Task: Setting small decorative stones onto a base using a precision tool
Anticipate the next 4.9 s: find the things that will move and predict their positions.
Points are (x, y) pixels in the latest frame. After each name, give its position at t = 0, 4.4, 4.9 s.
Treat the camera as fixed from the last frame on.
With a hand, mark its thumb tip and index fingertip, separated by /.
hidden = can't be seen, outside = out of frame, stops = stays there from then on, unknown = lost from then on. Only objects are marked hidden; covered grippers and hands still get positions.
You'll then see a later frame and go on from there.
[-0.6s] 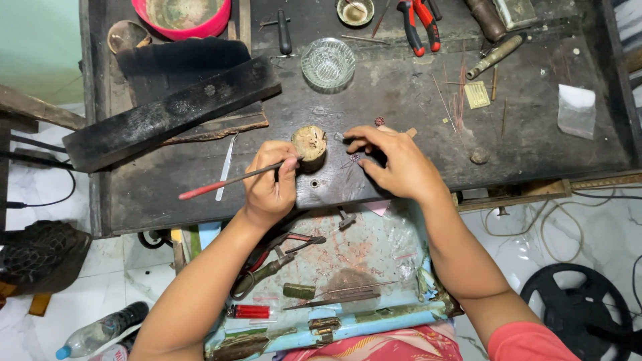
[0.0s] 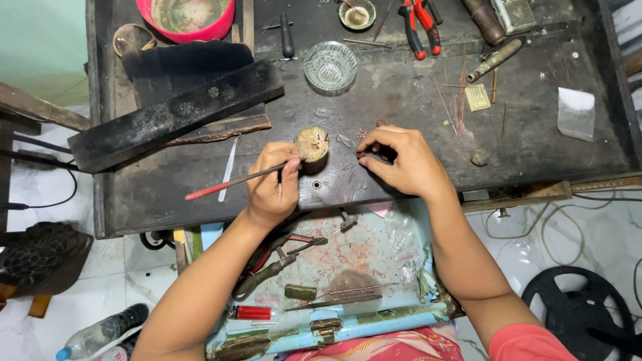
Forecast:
thin metal tool with red handle: (244, 179) (237, 167) (236, 166)
right hand: (364, 162)/(362, 151) outside outside

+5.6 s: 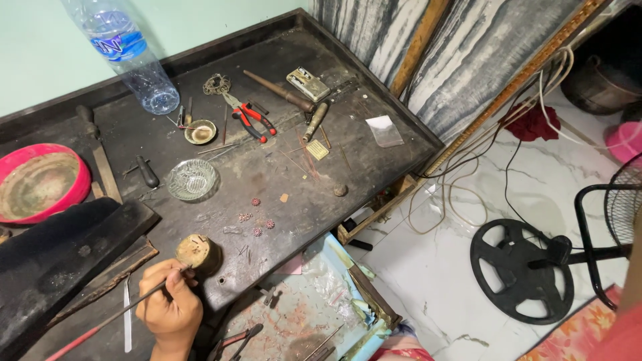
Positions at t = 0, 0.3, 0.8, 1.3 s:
thin metal tool with red handle: (115, 316) (117, 319) (126, 318) (129, 316)
right hand: (507, 131)/(526, 111) (477, 76)/(498, 34) (303, 196)/(297, 174) (259, 240)/(249, 228)

